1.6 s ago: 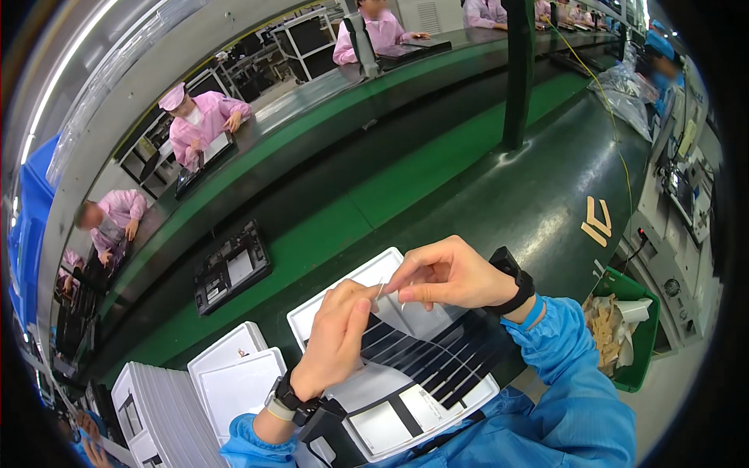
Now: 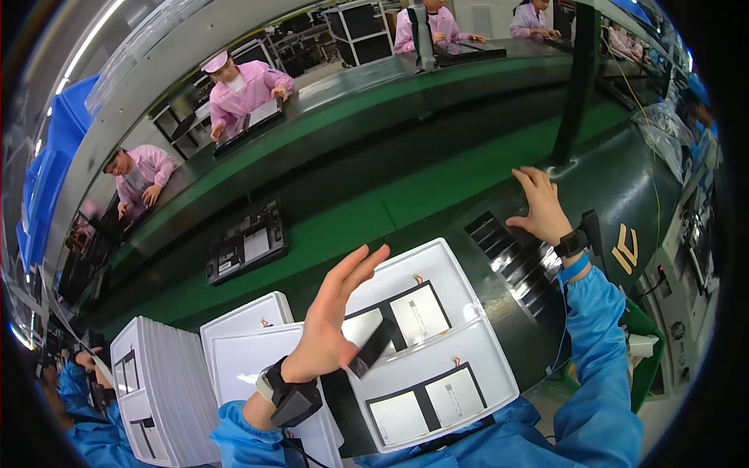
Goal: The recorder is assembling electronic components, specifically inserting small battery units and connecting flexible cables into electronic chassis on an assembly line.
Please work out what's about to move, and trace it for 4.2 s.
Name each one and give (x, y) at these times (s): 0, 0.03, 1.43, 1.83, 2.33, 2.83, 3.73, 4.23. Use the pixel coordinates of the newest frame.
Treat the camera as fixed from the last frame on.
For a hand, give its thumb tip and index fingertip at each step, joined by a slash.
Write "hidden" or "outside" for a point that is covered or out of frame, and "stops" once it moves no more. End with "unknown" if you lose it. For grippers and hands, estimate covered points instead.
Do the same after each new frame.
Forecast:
black tape strip: (373, 347) (378, 353) (406, 295) (407, 295) (407, 295) (409, 293) (413, 290) (416, 286)
left hand: (368, 379)/(363, 244) (369, 386)/(363, 246) (389, 330)/(391, 314) (391, 329)/(392, 314) (392, 329)/(392, 313) (395, 332)/(399, 306) (396, 334)/(402, 305) (398, 331)/(402, 301)
right hand: (513, 218)/(510, 183) (506, 218)/(505, 181) (423, 289)/(423, 270) (423, 288)/(424, 270) (424, 288)/(424, 270) (424, 288)/(425, 270) (427, 293)/(423, 264) (437, 287)/(431, 252)

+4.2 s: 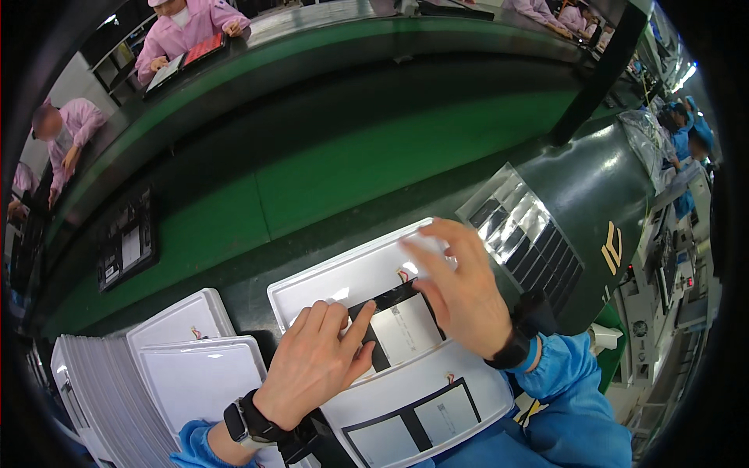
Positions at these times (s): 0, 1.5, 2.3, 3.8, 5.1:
clear sheet of black tape strips: (521, 243) (506, 283) (506, 269) (512, 264) (512, 264)
black tape strip: hidden (504, 238) (525, 248) (430, 395) (435, 389)
left hand: (363, 347)/(369, 308) (503, 261)/(508, 222) (531, 250)/(538, 231) (405, 426)/(404, 409) (405, 425)/(409, 399)
right hand: (418, 291)/(416, 243) (522, 263)/(520, 245) (559, 246)/(538, 240) (434, 394)/(444, 364) (435, 389)/(451, 353)

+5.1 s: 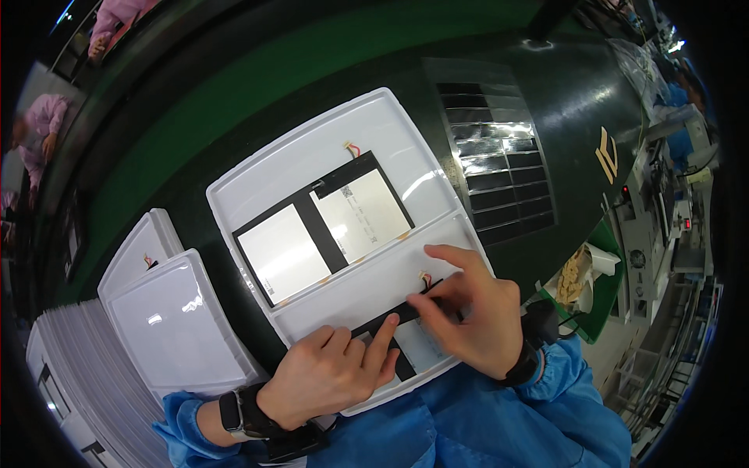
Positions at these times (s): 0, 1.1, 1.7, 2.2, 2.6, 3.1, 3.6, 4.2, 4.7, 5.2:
black tape strip: (344, 174) (344, 174) (344, 174) (344, 174) (338, 177) (333, 164) (302, 102) hidden (51, 375) (57, 378)
black tape strip: (415, 305) (412, 309) (411, 304) (411, 298) (404, 300) (415, 273) (366, 319) hidden (101, 444) (109, 451)
white plastic tray: (357, 257) (357, 257) (357, 257) (357, 257) (350, 258) (358, 248) (294, 268) hidden (79, 424) (83, 430)
flat silver and black battery: (322, 230) (322, 230) (322, 230) (322, 230) (312, 228) (318, 215) (236, 192) hidden hidden (66, 406)
flat silver and black battery: (398, 351) (398, 351) (398, 351) (398, 351) (391, 354) (393, 351) (302, 421) hidden (119, 467) outside
left hand: (386, 355)/(386, 320) (385, 356)/(384, 323) (378, 351)/(387, 320) (374, 350)/(382, 321) (327, 363)/(316, 355) (315, 354)/(303, 368) (205, 390)/(206, 370) outside (97, 450)/(103, 442) (106, 443)/(111, 443)
right hand: (415, 305)/(429, 256) (436, 293)/(439, 251) (441, 293)/(439, 255) (442, 284)/(483, 209) (469, 265)/(481, 237) (504, 245)/(514, 246) (492, 368)/(595, 259) outside/(277, 456) outside/(316, 456) (366, 454)/(325, 434)

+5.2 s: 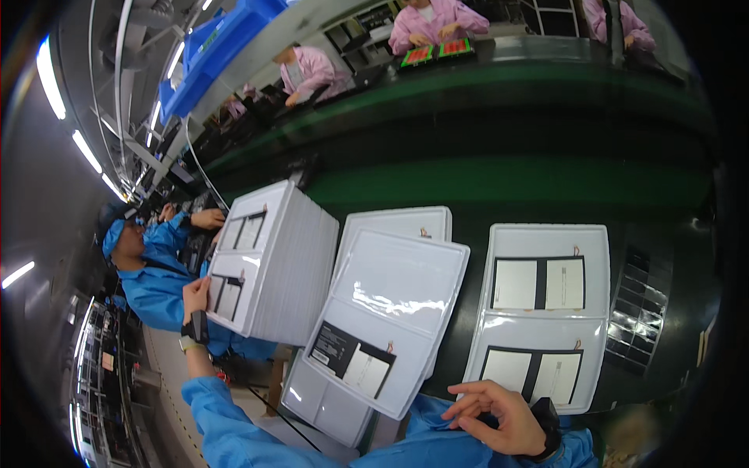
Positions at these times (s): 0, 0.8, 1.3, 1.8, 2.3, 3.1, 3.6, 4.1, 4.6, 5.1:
flat battery with black printed label: (351, 360) (357, 363) (493, 281) (556, 271) (559, 264) (548, 252) (530, 235) (514, 237) (526, 244) (527, 251)
tan adhesive backing strips: hidden hidden hidden (586, 243) (571, 295) hidden hidden (620, 274) hidden hidden
left hand: (206, 277)/(207, 282) (351, 382)/(356, 336) (499, 289)/(493, 245) (561, 273)/(557, 235) (565, 301)/(554, 218) (562, 286)/(535, 211) (544, 245)/(512, 194) (494, 213)/(531, 206) (508, 217)/(546, 220) (511, 229)/(544, 226)
right hand: (461, 419)/(453, 390) (473, 429)/(464, 405) (555, 321)/(559, 285) (600, 261)/(602, 252) (574, 287)/(575, 275) (557, 299)/(558, 285) (544, 307)/(545, 293) (638, 293)/(638, 282) unknown

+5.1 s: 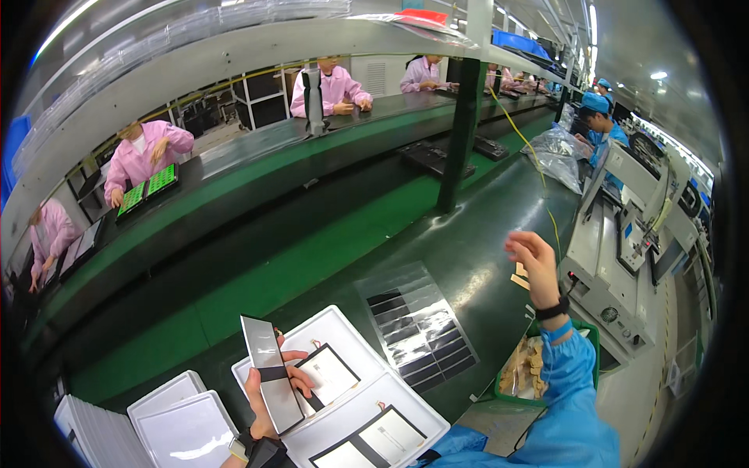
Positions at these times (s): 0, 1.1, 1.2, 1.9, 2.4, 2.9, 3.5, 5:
flat battery with black printed label: (273, 373) (270, 370) (260, 372) (254, 367) (262, 357) (303, 244) (331, 186) (241, 276)
black laptop chassis: (435, 160) (457, 146) (446, 144) (298, 206) (262, 252) (262, 252) (272, 263) (214, 293)
left hand: (245, 366)/(280, 336) (292, 400)/(318, 366) (292, 394)/(310, 361) (298, 373)/(301, 346) (298, 363)/(275, 327) (290, 302)/(273, 228) (266, 272)/(261, 273) (240, 327)/(218, 274)
right hand: (514, 244)/(511, 236) (484, 158)/(498, 172) (481, 169)/(491, 180) (376, 181)/(380, 189) (331, 239)/(337, 233) (294, 237)/(296, 234) (337, 184)/(338, 182) (272, 263)/(270, 251)

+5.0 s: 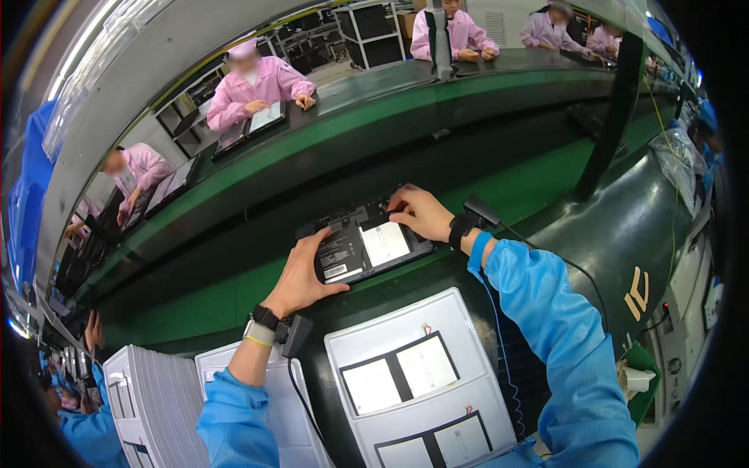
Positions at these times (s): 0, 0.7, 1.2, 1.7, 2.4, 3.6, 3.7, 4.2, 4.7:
clear sheet of black tape strips: (524, 346) (524, 346) (524, 346) (524, 346) (524, 346) (547, 341) (553, 343) (561, 346) (549, 338)
flat battery with black printed label: (363, 250) (345, 257) (329, 265) (321, 287) stops
left hand: (343, 289)/(328, 228) (331, 292)/(323, 237) (350, 283)/(329, 240) (319, 284)/(294, 249) (393, 395)/(377, 352) (511, 292)/(507, 288) (514, 301)/(510, 296) (499, 317)/(496, 309) (499, 316)/(495, 312)
right hand: (392, 222)/(391, 208) (389, 273)/(380, 214) (353, 282)/(343, 237) (361, 268)/(349, 224) (540, 304)/(565, 271) (562, 289)/(584, 248) (565, 294)/(582, 247) (556, 317)/(578, 245) (554, 298)/(556, 265)

